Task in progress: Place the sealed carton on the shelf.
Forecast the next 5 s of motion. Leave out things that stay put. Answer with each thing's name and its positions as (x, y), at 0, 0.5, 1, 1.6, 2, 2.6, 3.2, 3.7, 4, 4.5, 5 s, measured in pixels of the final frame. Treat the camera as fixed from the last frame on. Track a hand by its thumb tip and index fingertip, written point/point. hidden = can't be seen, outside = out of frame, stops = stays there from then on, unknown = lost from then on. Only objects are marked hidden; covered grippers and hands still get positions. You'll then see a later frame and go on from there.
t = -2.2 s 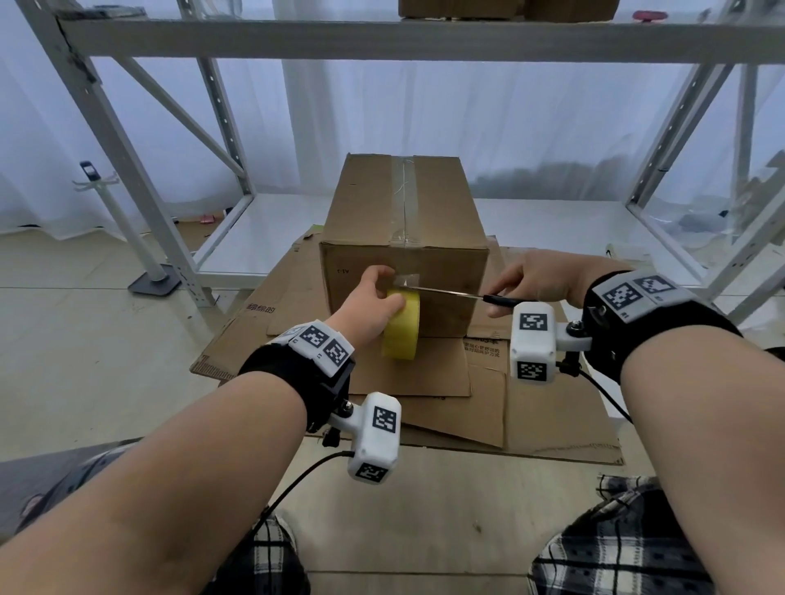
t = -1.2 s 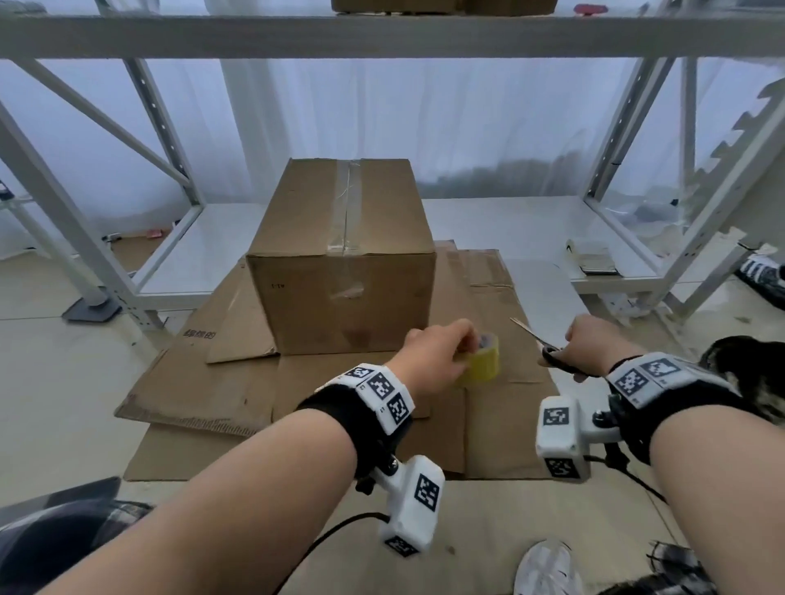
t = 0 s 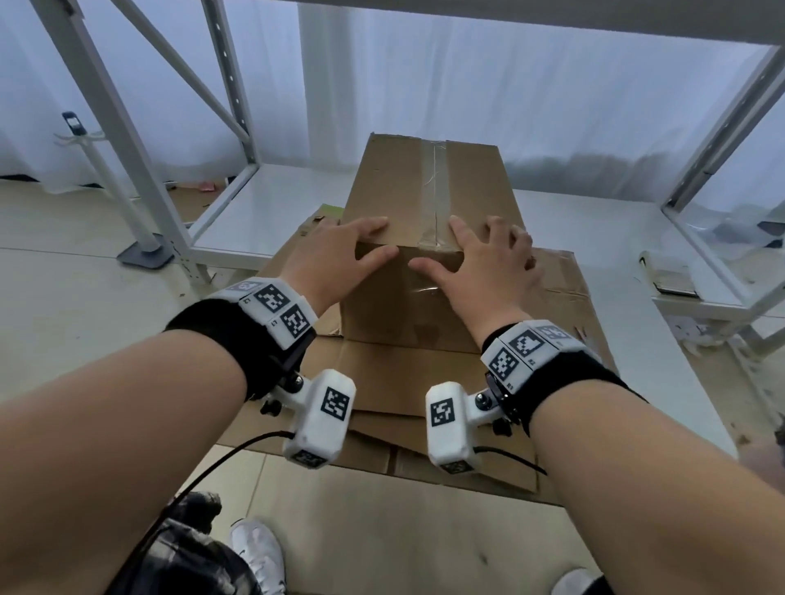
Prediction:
taped brown carton with torn label: (427, 243) (427, 243) (430, 227) (408, 149) (413, 162) (414, 118) (432, 74) (404, 185) (406, 206) (415, 211) (347, 74)
left hand: (394, 245)/(384, 214) (393, 244)/(385, 212) (375, 191)/(341, 204) (329, 191)/(312, 175) (345, 203)/(308, 168) (327, 232)/(295, 194) (238, 34)/(273, 92) outside/(290, 60) (353, 131)/(282, 103) (278, 70)/(259, 143) outside/(153, 43)
right hand: (413, 258)/(452, 219) (400, 272)/(424, 204) (478, 195)/(513, 196) (456, 224)/(520, 187) (440, 241)/(524, 189) (437, 277)/(501, 211) (537, 104)/(527, 143) outside/(534, 63) (420, 120)/(531, 111) (446, 133)/(555, 143) (467, 124)/(534, 47)

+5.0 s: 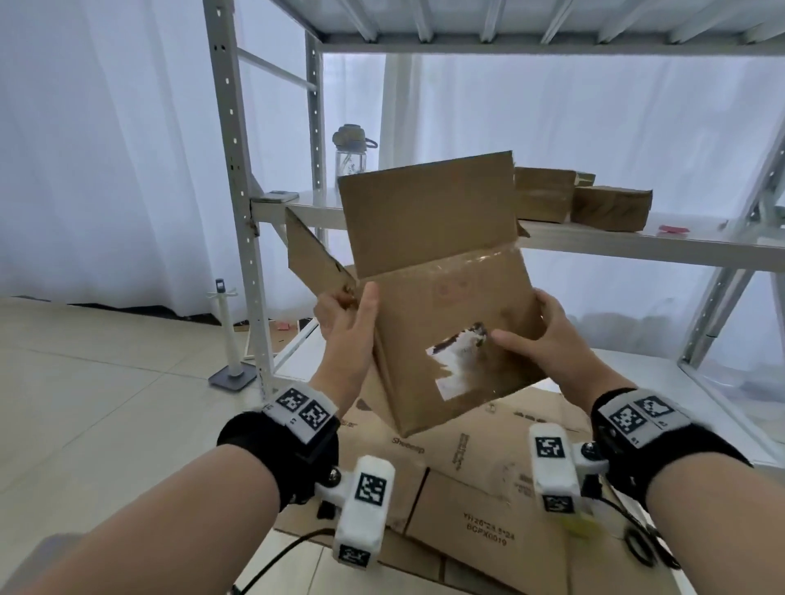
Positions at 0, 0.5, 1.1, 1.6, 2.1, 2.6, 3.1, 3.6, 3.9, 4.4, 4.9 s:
taped brown carton with torn label: (435, 307) (441, 404) (405, 394) (412, 384) (414, 379) (400, 359) (314, 318) (313, 341) (310, 349) (325, 331) (329, 328)
left hand: (370, 283)/(359, 295) (415, 349)/(410, 319) (436, 343)/(435, 331) (350, 333)/(331, 313) (357, 346)/(342, 307) (332, 332)/(322, 328) (291, 311)/(280, 318) (348, 339)/(343, 327) (312, 333)/(305, 331) (319, 307)/(314, 312) (324, 308)/(322, 310)
right hand: (491, 329)/(522, 292) (500, 313)/(535, 320) (445, 371)/(461, 357) (484, 348)/(504, 346) (487, 350)/(493, 328) (465, 320)/(474, 312) (363, 287)/(371, 278) (377, 346)/(377, 332) (371, 344)/(371, 320) (342, 336)/(347, 314) (338, 319)/(347, 304)

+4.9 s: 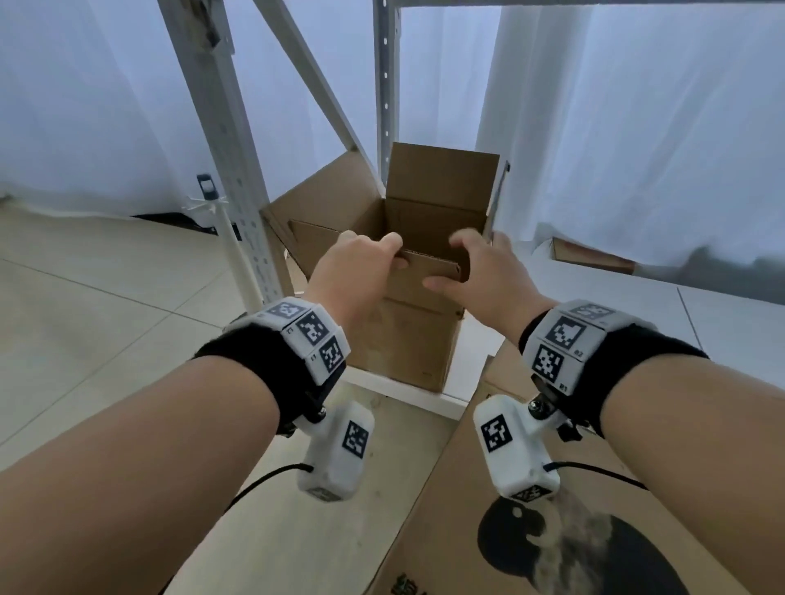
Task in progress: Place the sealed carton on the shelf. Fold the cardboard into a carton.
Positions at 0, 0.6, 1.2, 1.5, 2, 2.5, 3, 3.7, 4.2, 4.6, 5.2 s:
taped brown carton with torn label: (399, 270) (458, 243) (398, 253) (383, 232) stops
printed carton with green-edged flap: (577, 528) (577, 528) (577, 528) (577, 528) (577, 528) (577, 528) (577, 528) (577, 528) (577, 528) outside (734, 420)
left hand: (395, 248)/(388, 252) (440, 254)/(448, 248) (389, 235)/(382, 234) (472, 248)/(449, 207) outside outside outside outside outside outside unknown
right hand: (427, 278)/(446, 238) (462, 292)/(496, 252) (437, 278)/(440, 238) (513, 312)/(500, 284) outside unknown

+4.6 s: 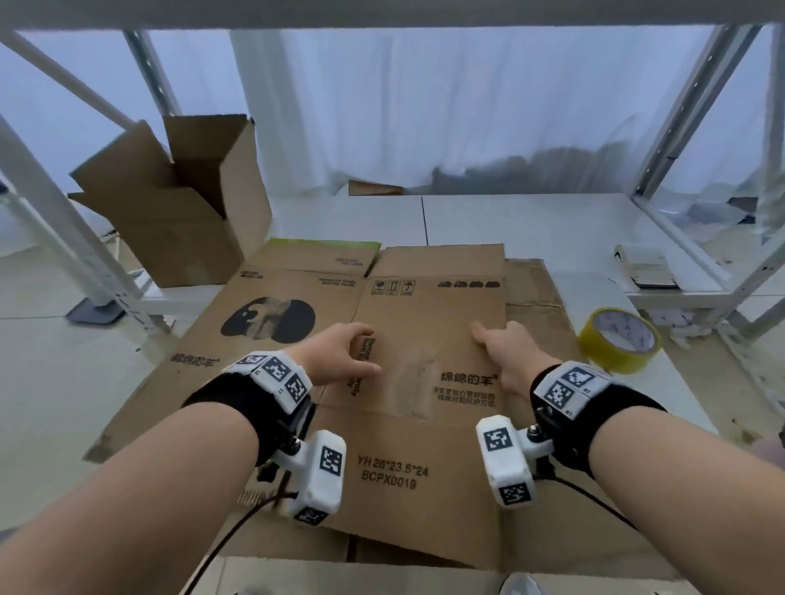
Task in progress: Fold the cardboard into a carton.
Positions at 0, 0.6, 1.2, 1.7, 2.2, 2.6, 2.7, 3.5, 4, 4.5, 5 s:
printed carton with green-edged flap: (343, 380) (325, 232) (344, 234) (396, 271) (406, 224) (420, 235) (419, 231) (421, 226) (407, 182) (386, 310) (363, 340)
left hand: (381, 370)/(369, 329) (270, 89)/outside (327, 103)/(249, 74) (287, 60)/(260, 41) unknown
right hand: (469, 322)/(486, 330) (492, 161)/(489, 140) (569, 159)/(544, 182) outside outside outside outside outside outside (556, 298)/(545, 329) (374, 339)/(399, 316)

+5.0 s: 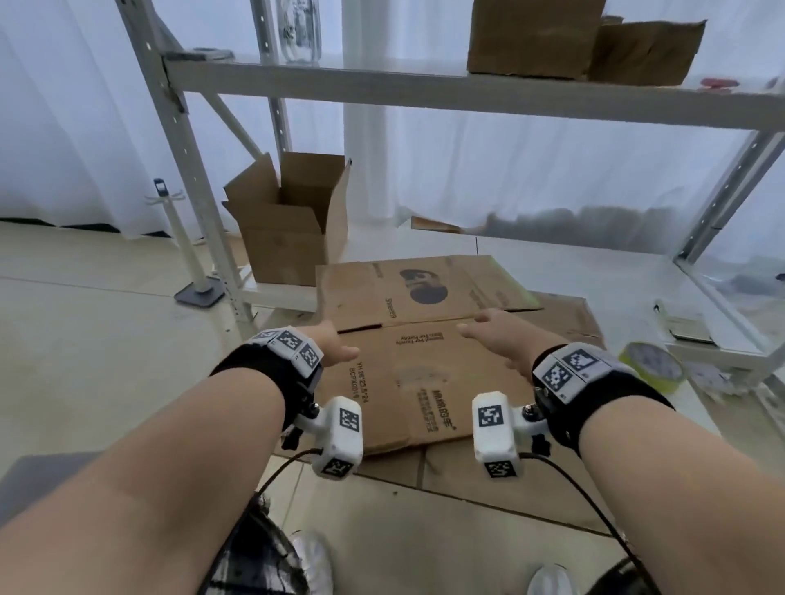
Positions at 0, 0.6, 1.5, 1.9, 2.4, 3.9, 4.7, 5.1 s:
printed carton with green-edged flap: (423, 343) (419, 338) (456, 230) (476, 195) (504, 135) (483, 250) (520, 271) (504, 266)
left hand: (357, 346)/(324, 328) (338, 341)/(326, 355) (395, 65)/(404, 72) outside/(455, 6) (491, 6)/outside (409, 46)/(430, 40) (460, 95)/(362, 70) (433, 102)/(337, 67)
right hand: (457, 324)/(472, 315) (427, 344)/(449, 329) (460, 199)/(479, 119) (585, 33)/(574, 77) outside (584, 7)/(586, 53) (568, 107)/(617, 73) (569, 121)/(623, 72)

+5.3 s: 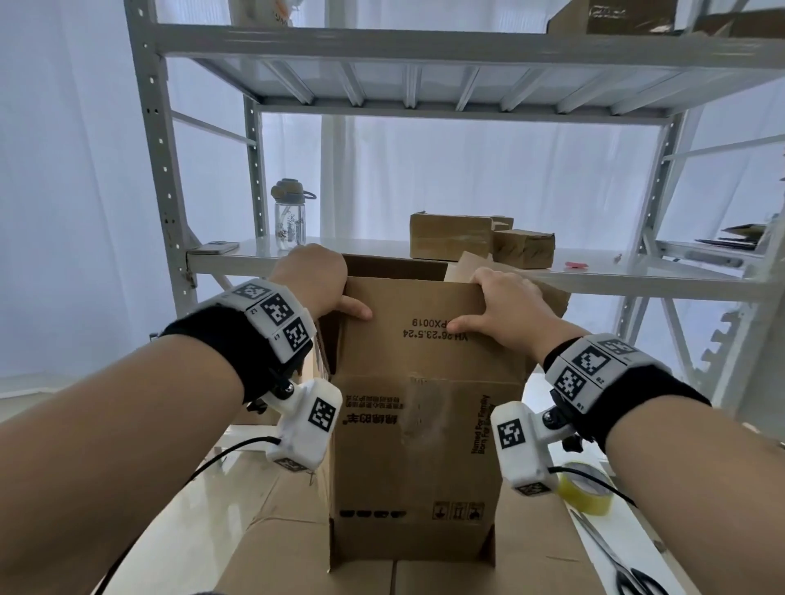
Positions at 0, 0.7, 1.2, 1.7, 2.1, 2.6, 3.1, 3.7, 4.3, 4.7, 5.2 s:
printed carton with green-edged flap: (420, 407) (373, 406) (393, 390) (409, 405) (414, 416) (413, 424) (413, 413) (416, 407) (412, 423) (412, 433) (406, 433)
left hand: (371, 315)/(320, 295) (321, 327)/(259, 325) (345, 335)/(299, 326) (379, 318)/(327, 301) (350, 317)/(326, 293) (388, 352)/(374, 347) (397, 338)/(397, 258) (421, 307)/(405, 259) (401, 343)/(395, 346) (335, 286)/(344, 256) (389, 333)/(375, 330)
right hand: (441, 324)/(468, 295) (383, 324)/(404, 297) (400, 316)/(414, 287) (431, 315)/(451, 314) (473, 323)/(500, 304) (468, 350)/(468, 344) (442, 362)/(453, 319) (455, 359)/(455, 297) (411, 354)/(427, 334) (418, 353)/(431, 341) (425, 347)/(427, 327)

